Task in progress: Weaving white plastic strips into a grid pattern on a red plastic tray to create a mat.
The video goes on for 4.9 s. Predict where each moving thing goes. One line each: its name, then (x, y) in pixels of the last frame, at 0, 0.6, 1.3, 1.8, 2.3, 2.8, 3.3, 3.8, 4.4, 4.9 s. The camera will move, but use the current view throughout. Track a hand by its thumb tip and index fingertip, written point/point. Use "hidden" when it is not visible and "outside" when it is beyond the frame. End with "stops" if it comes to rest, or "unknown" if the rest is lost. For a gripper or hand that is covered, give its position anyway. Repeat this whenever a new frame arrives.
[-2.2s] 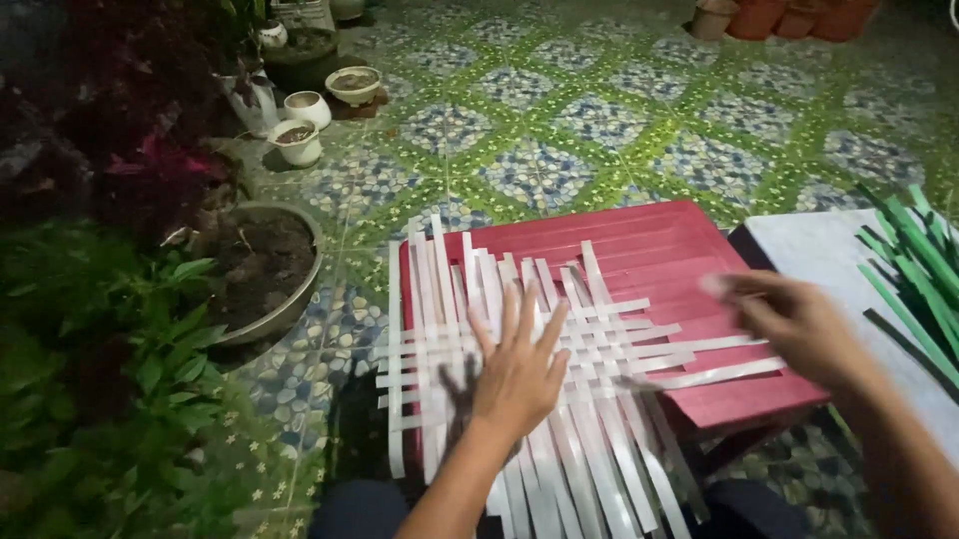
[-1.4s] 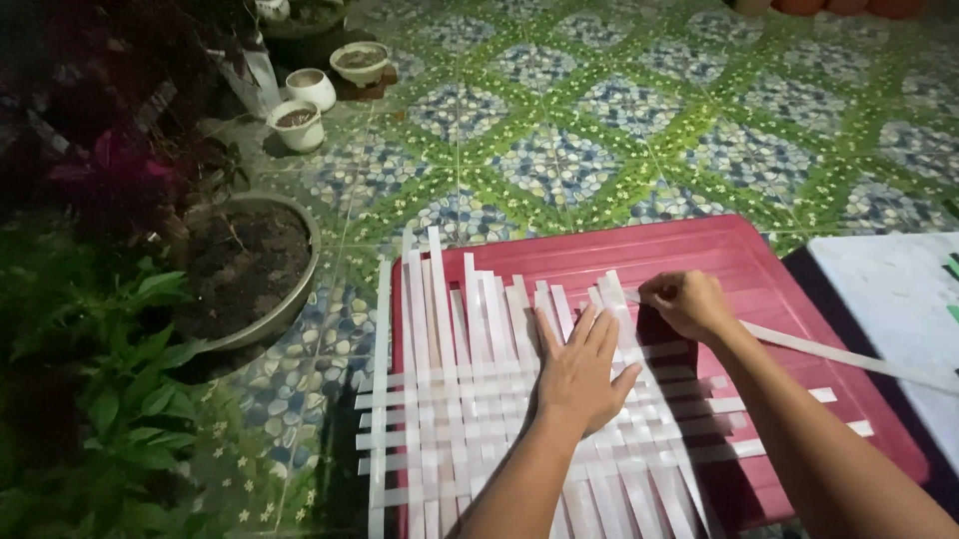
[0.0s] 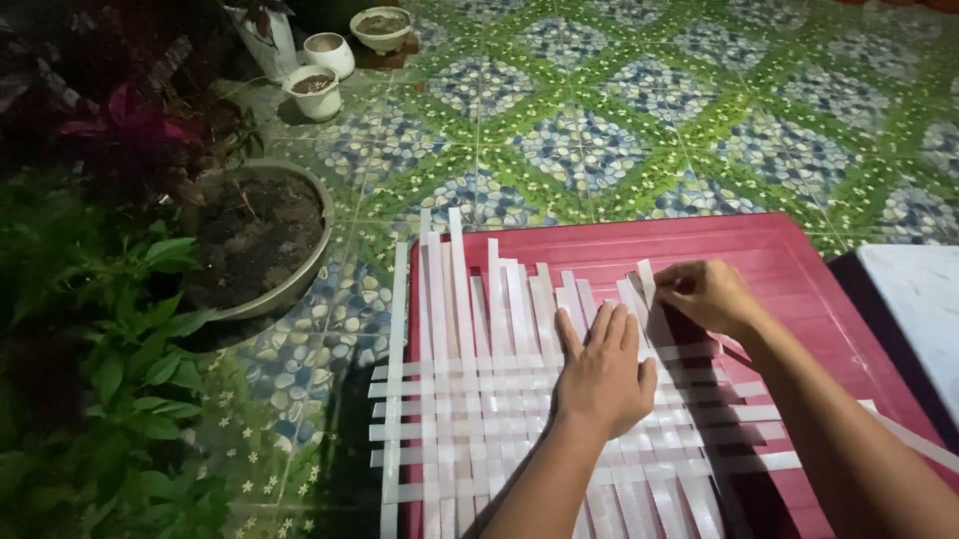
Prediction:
woven white strip mat: (539, 404) (539, 404) (539, 404) (539, 404) (539, 404) (539, 404) (538, 404) (542, 414) (559, 409) (575, 415)
long white plastic strip: (802, 377) (794, 366) (796, 340) (793, 335) (791, 342) (782, 335) (759, 326) (740, 340) (756, 410) (783, 411)
left hand: (651, 362)/(632, 317) (634, 363)/(629, 347) (637, 359)/(623, 325) (638, 356)/(616, 304) (638, 358)/(606, 310) (638, 351)/(604, 299) (627, 347)/(578, 298) (598, 358)/(550, 311) (636, 374)/(633, 339) (667, 396)/(667, 369)
right hand: (657, 294)/(652, 281) (661, 294)/(651, 276) (672, 309)/(659, 304) (670, 323)/(660, 323) (692, 328)/(684, 318) (673, 316)/(671, 316) (655, 307)/(657, 310) (660, 319)/(648, 316) (708, 368)/(705, 367) (734, 364)/(734, 372)

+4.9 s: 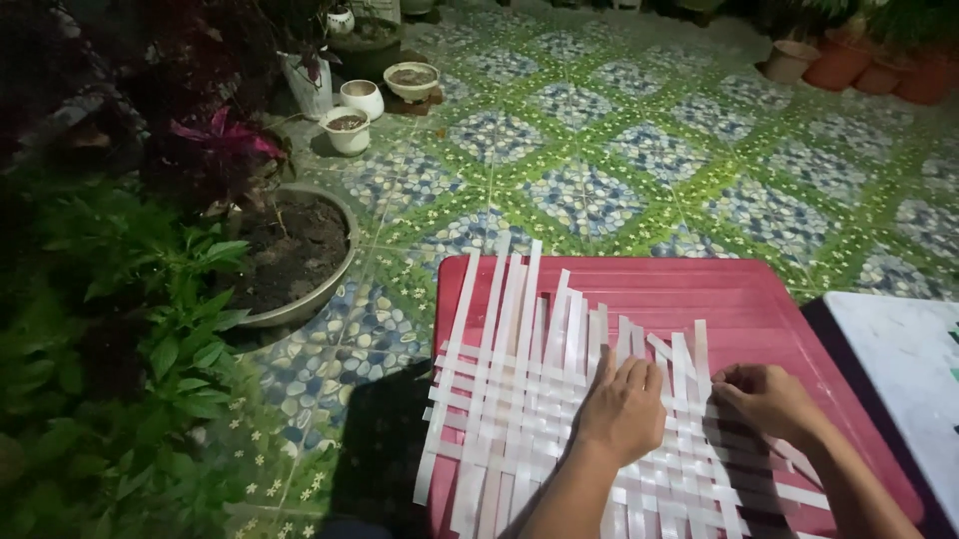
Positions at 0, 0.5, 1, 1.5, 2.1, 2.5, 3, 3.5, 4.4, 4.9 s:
long white plastic strip: (758, 428) (779, 420) (781, 410) (784, 411) (778, 409) (764, 397) (764, 402) (766, 404) (759, 410) (765, 417)
left hand: (657, 403)/(657, 381) (645, 397)/(648, 360) (638, 389)/(621, 349) (638, 388)/(625, 347) (633, 392)/(614, 354) (636, 391)/(618, 354) (627, 402)/(625, 368) (617, 384)/(612, 358) (622, 381)/(602, 351) (604, 376)/(604, 353)
right hand: (717, 385)/(717, 393) (708, 371)/(710, 375) (711, 379)/(711, 362) (718, 388)/(711, 361) (714, 386)/(711, 383) (714, 377)/(713, 373) (642, 349)/(636, 335) (620, 343)/(621, 337) (619, 335)/(623, 331) (619, 332)/(621, 330)

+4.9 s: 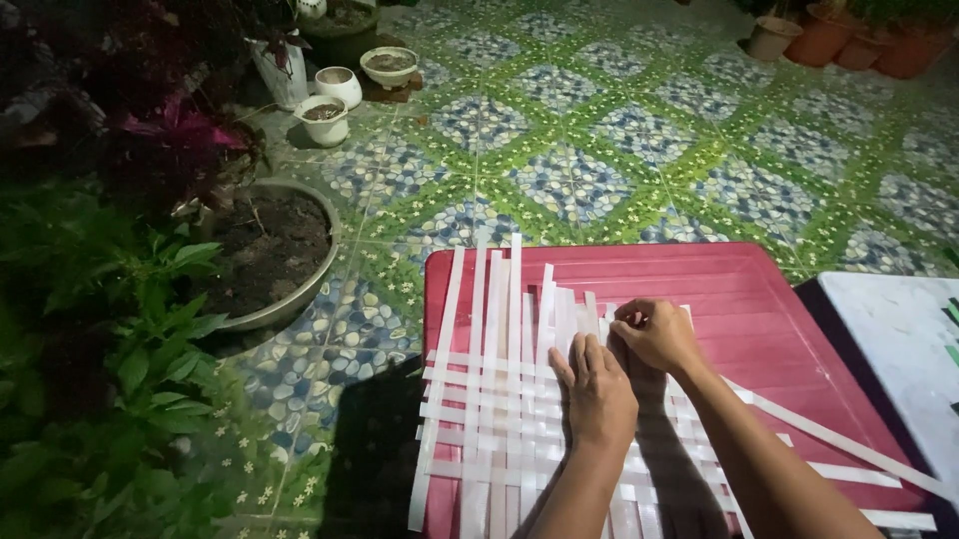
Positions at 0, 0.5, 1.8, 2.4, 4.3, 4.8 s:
woven white strip mat: (568, 418) (568, 418) (568, 418) (568, 418) (584, 395) (596, 414)
long white plastic strip: (767, 406) (766, 402) (770, 390) (765, 389) stops
left hand: (601, 369)/(600, 346) (617, 370)/(598, 342) (606, 374)/(598, 340) (613, 371)/(597, 337) (607, 408)/(599, 382) (590, 518)/(586, 513)
right hand: (615, 323)/(617, 321) (622, 320)/(618, 316) (623, 325)/(623, 327) (622, 326)/(622, 329) (586, 420)/(567, 364) (425, 497)/(413, 491)

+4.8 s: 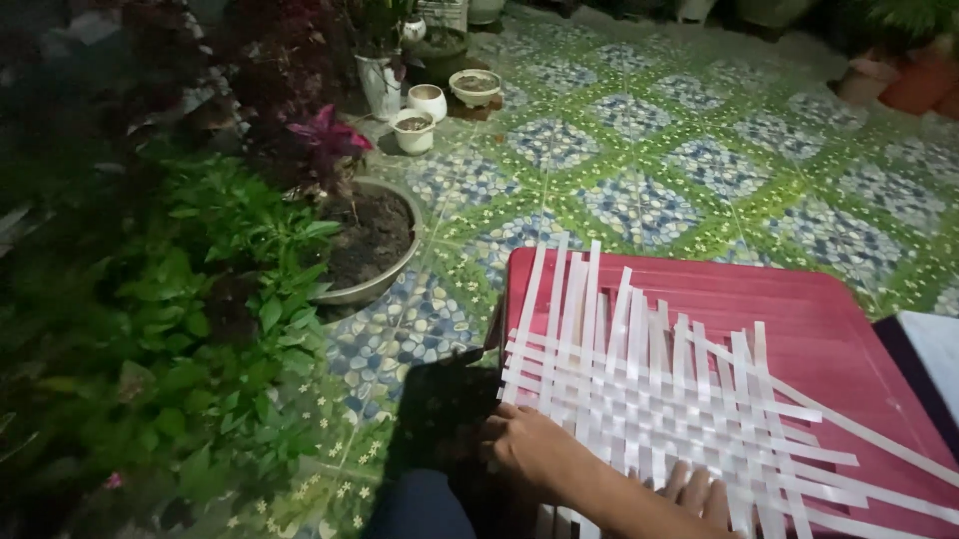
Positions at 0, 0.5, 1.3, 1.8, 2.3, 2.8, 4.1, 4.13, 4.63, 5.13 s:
white plastic strip: (517, 359) (508, 364) (507, 373) (520, 377) (536, 377) (533, 380) (538, 399) stops
left hand: (627, 523)/(625, 515) (484, 533)/(500, 524) (413, 524)/(382, 509) (493, 409)/(470, 353) (537, 386)/(527, 347) stops
right hand: (488, 458)/(477, 453) (487, 469)/(475, 455) (489, 465)/(485, 443) (497, 499)/(495, 475) (521, 511)/(513, 487) (514, 512)/(533, 501) (531, 528)/(486, 506) (533, 524)/(489, 503) (520, 528)/(483, 516) (525, 532)/(492, 521)

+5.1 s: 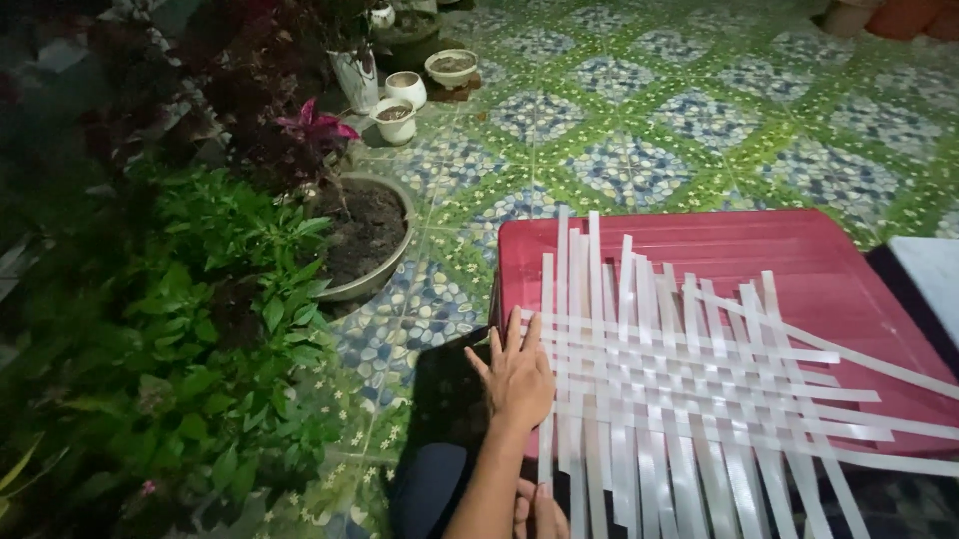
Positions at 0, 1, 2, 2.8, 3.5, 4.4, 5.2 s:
long white plastic strip: (830, 347) (830, 347) (830, 347) (830, 347) (830, 347) (830, 347) (864, 361)
left hand: (541, 350)/(536, 315) (538, 359)/(544, 319) (541, 361)/(543, 338) (543, 353)/(531, 315) stops
right hand: (548, 485)/(517, 478) (564, 491)/(550, 490) (547, 437)/(536, 316) (549, 434)/(542, 324) (568, 432)/(563, 322) (558, 433)/(545, 317) (737, 303)/(732, 284)

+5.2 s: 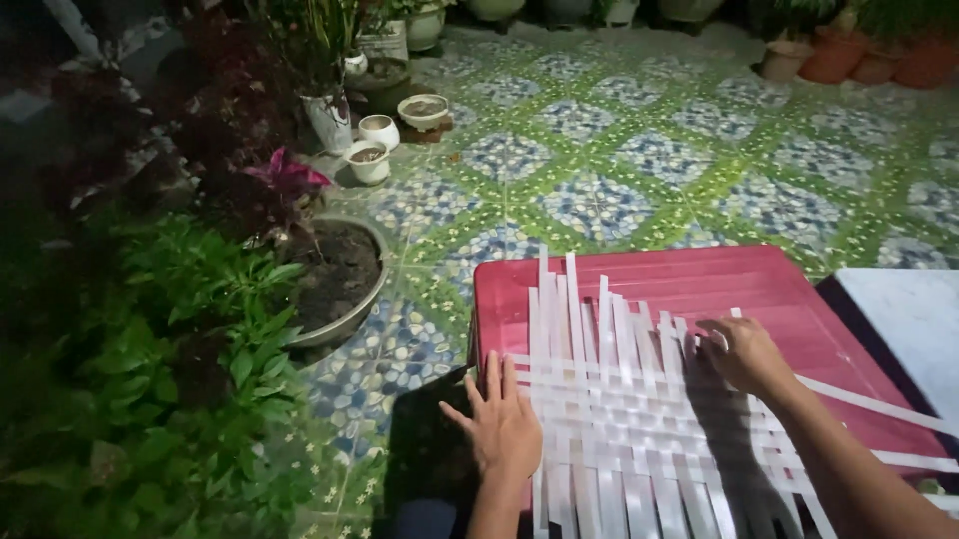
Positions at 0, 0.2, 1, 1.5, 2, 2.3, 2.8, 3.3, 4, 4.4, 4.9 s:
long white plastic strip: (824, 389) (827, 389) (832, 393) (821, 387) (829, 396) (815, 378) (813, 376) (801, 374) (800, 383) stops
right hand: (703, 337)/(697, 319) (706, 339)/(695, 331) (699, 339)/(704, 339) (708, 334)/(708, 332) (710, 333)/(709, 334) (700, 346)/(701, 350) (701, 351)/(699, 345) (688, 325)/(687, 294) (662, 329)/(660, 326) stops

